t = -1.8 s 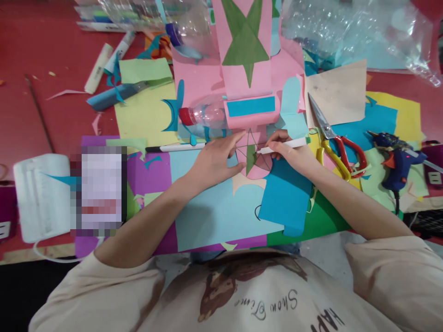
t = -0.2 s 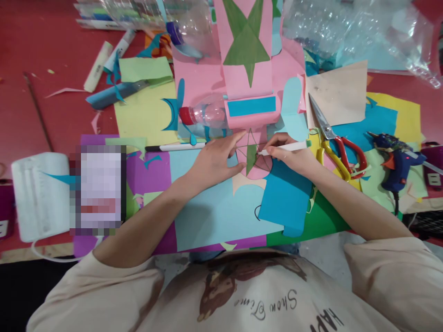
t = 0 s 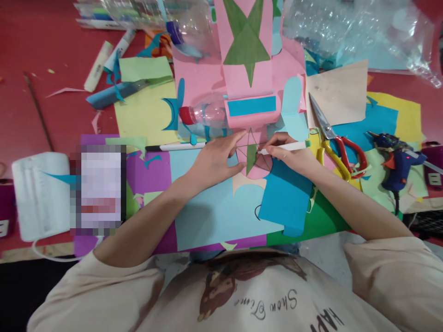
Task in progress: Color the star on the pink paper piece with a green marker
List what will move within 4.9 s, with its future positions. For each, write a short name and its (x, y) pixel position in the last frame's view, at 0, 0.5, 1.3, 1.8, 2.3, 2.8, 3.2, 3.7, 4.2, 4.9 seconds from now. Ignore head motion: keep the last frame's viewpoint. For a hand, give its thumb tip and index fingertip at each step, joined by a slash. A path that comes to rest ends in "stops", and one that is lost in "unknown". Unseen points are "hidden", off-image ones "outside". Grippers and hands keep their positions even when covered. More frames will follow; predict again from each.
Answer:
right hand: (264, 148)/(267, 152) (266, 150)/(269, 154) (265, 148)/(268, 152) (268, 147)/(265, 150) (268, 147)/(265, 153) (267, 144)/(268, 149) (268, 148)/(267, 153) (270, 145)/(269, 151) stops

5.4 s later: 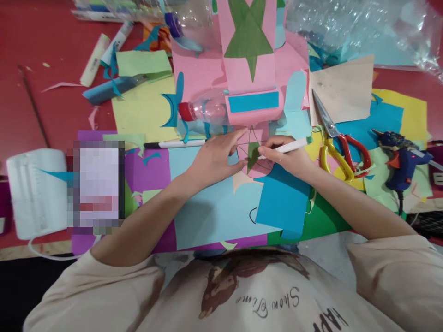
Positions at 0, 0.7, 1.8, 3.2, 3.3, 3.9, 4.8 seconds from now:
right hand: (256, 150)/(266, 159) (259, 151)/(272, 159) (259, 155)/(271, 163) (260, 148)/(270, 157) (260, 148)/(270, 157) (263, 157)/(272, 162) (263, 152)/(272, 159)

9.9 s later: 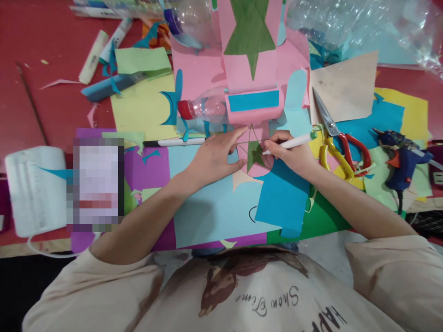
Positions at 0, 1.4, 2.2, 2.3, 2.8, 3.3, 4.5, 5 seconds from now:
right hand: (263, 142)/(269, 150) (262, 144)/(271, 153) (266, 145)/(272, 155) (265, 140)/(270, 149) (265, 149)/(271, 155) (267, 156)/(274, 161) (267, 145)/(273, 154) (264, 140)/(272, 150)

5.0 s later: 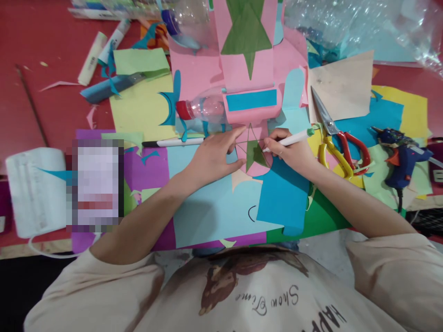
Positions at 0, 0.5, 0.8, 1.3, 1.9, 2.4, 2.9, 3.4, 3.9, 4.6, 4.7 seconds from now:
left hand: (244, 158)/(246, 130) (243, 158)/(246, 130) (243, 158)/(247, 130) (242, 158)/(246, 129) (243, 158)/(246, 130) (243, 158)/(246, 130) (243, 158)/(246, 130) (243, 158)/(247, 129) (243, 158)/(246, 129) (243, 153)/(248, 150) (245, 158)/(249, 154)
right hand: (263, 140)/(270, 150) (266, 151)/(273, 157) (266, 141)/(272, 150) (269, 153)/(275, 157) (268, 151)/(274, 156) (268, 151)/(273, 156) (268, 150)/(274, 155) (270, 155)/(277, 159) (260, 150)/(270, 158) (266, 144)/(260, 147) (268, 146)/(262, 150)

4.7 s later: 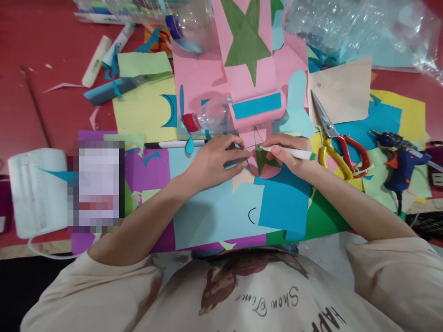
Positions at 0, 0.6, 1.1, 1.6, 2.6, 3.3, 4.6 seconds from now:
white marker with green end: (289, 152) (275, 151) (274, 152) (276, 151) (278, 150) (283, 147) (282, 148)
pink paper and bottle craft with green stars: (252, 89) (256, 96) stops
left hand: (245, 160)/(250, 156) (247, 168)/(251, 165) stops
right hand: (268, 148)/(262, 152) (258, 154)/(260, 153) (257, 154)/(260, 155) (259, 154)/(262, 155) (261, 152)/(266, 153) (267, 147)/(273, 149) (267, 151)/(272, 153)

